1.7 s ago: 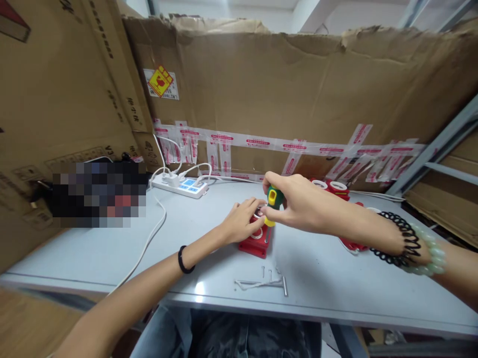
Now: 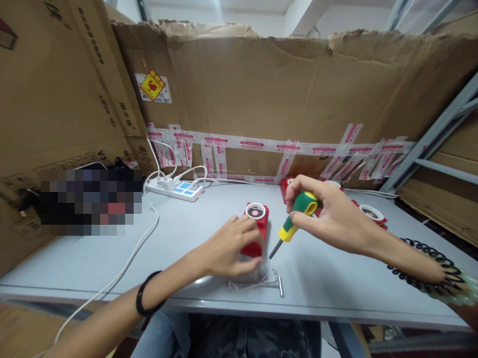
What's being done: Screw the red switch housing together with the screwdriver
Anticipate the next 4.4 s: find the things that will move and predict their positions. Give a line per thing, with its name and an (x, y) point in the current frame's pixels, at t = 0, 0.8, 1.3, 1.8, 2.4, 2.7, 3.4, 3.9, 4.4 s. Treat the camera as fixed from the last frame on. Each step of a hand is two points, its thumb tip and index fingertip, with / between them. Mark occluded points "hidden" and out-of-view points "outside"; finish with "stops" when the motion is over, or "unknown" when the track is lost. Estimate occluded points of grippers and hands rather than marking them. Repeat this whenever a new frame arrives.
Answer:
green and yellow screwdriver: (288, 231) (276, 218) (275, 220) (269, 223) (271, 217) (266, 218) (273, 216) (271, 215) (272, 221)
white plastic ring: (255, 211) (242, 216) stops
left hand: (260, 262)/(261, 248) (255, 221)/(244, 208) (254, 241)/(254, 218) (253, 241)/(251, 220) (254, 241)/(250, 220) unknown
right hand: (295, 212)/(294, 204) (283, 207)/(280, 199) (273, 202)/(279, 198) (265, 218)/(264, 206) (269, 208)/(270, 203) (266, 212)/(265, 212) (267, 197)/(268, 194) (270, 202)/(260, 192) (271, 215)/(258, 198)

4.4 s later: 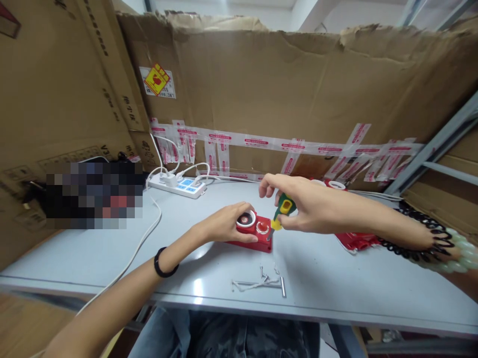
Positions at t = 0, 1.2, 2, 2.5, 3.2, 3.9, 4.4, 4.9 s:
green and yellow screwdriver: (278, 222) (280, 215) (303, 264) (314, 294) (317, 247) (318, 242) (337, 241) (328, 246)
red switch housing cover: (255, 225) (253, 226) (252, 224) (253, 225) (244, 199) (258, 209) (285, 198) (277, 205)
white plastic ring: (246, 217) (245, 218) (245, 217) (244, 217) (231, 196) (244, 205) (275, 188) (266, 197)
small black square plate: hidden hidden hidden hidden (241, 220) (240, 219) (240, 218) (187, 205)
clear round disc: hidden hidden hidden hidden hidden hidden (240, 216) (182, 208)
small silver screw: hidden (268, 241) (267, 236) (268, 267) (263, 270) stops
left hand: (257, 241)/(253, 220) (257, 241)/(253, 220) (256, 241)/(253, 218) (256, 241)/(253, 217) (247, 209)/(244, 193) (255, 225)/(255, 188) (247, 229)/(256, 214) (196, 207)/(192, 207)
right hand: (277, 215)/(263, 197) (283, 201)/(278, 191) (271, 237)/(270, 237) (275, 264)/(275, 267) (300, 191)/(306, 205) (273, 198)/(284, 211) (305, 190)/(314, 205) (292, 196)/(298, 208)

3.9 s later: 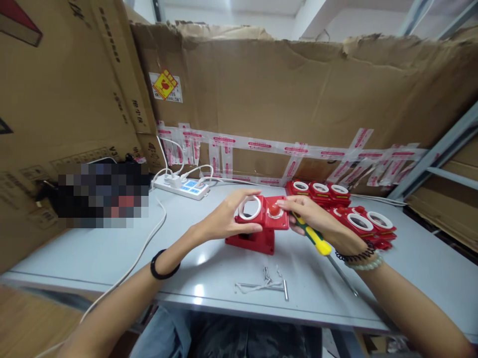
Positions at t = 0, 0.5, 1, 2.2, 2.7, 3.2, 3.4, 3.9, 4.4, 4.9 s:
green and yellow screwdriver: (323, 246) (341, 245) (332, 249) (332, 266) (348, 282) (339, 293) (335, 297) (326, 290) (315, 288) (300, 237)
red switch housing cover: (263, 212) (290, 201) (281, 208) (279, 218) (296, 241) (290, 247) (286, 248) (281, 242) (280, 244) (274, 235)
white plastic ring: (249, 208) (280, 192) (270, 200) (265, 211) (277, 233) (273, 229) (271, 229) (267, 226) (268, 226) (264, 220)
small black square plate: (245, 221) (245, 220) (192, 206) stops
clear round disc: hidden (245, 218) (187, 209) hidden (187, 226) stops
left hand: (260, 227)/(260, 191) (252, 231)/(260, 217) (201, 208)/(196, 209) (273, 225)/(271, 204) (280, 253)/(286, 223) (279, 249)/(281, 220) (277, 245)/(279, 220) (272, 237)/(273, 217) (274, 235)/(273, 215) (266, 212)/(269, 215)
right hand: (277, 201)/(289, 215) (309, 194)/(318, 209) (296, 200)/(302, 211) (293, 211)/(298, 222) (302, 209)/(296, 253) unknown

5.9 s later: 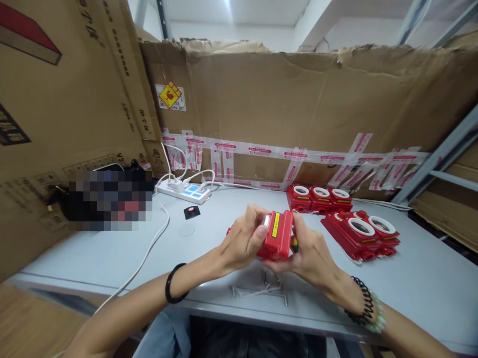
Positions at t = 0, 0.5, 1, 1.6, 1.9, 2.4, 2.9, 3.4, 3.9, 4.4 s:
green and yellow screwdriver: (296, 244) (297, 239) (300, 237) (304, 234) (300, 232) (302, 232) (303, 231) (320, 273) (321, 277) (313, 249)
red switch housing cover: (276, 235) (270, 236) (269, 236) (283, 228) (276, 230) (271, 234) (284, 226) (286, 222) (285, 228) (261, 224)
white plastic ring: (266, 224) (262, 226) (262, 219) (267, 221) (263, 220) (252, 227) (183, 214) (175, 221) stops
left hand: (266, 226)/(267, 219) (265, 218)/(268, 219) (263, 213)/(267, 219) (269, 233)/(280, 204) (267, 226)/(276, 208) (257, 210)/(263, 220) (190, 214)/(190, 210) (237, 232)/(244, 196) (273, 261)/(283, 193) (246, 208)/(239, 210)
right hand: (265, 258)/(281, 222) (271, 247)/(280, 217) (277, 233)/(281, 215) (278, 234)/(286, 208) (283, 227)/(286, 208) (283, 227)/(278, 214) (287, 226)/(290, 205) (274, 239)/(288, 209) (275, 257)/(277, 238) (271, 223)/(260, 209)

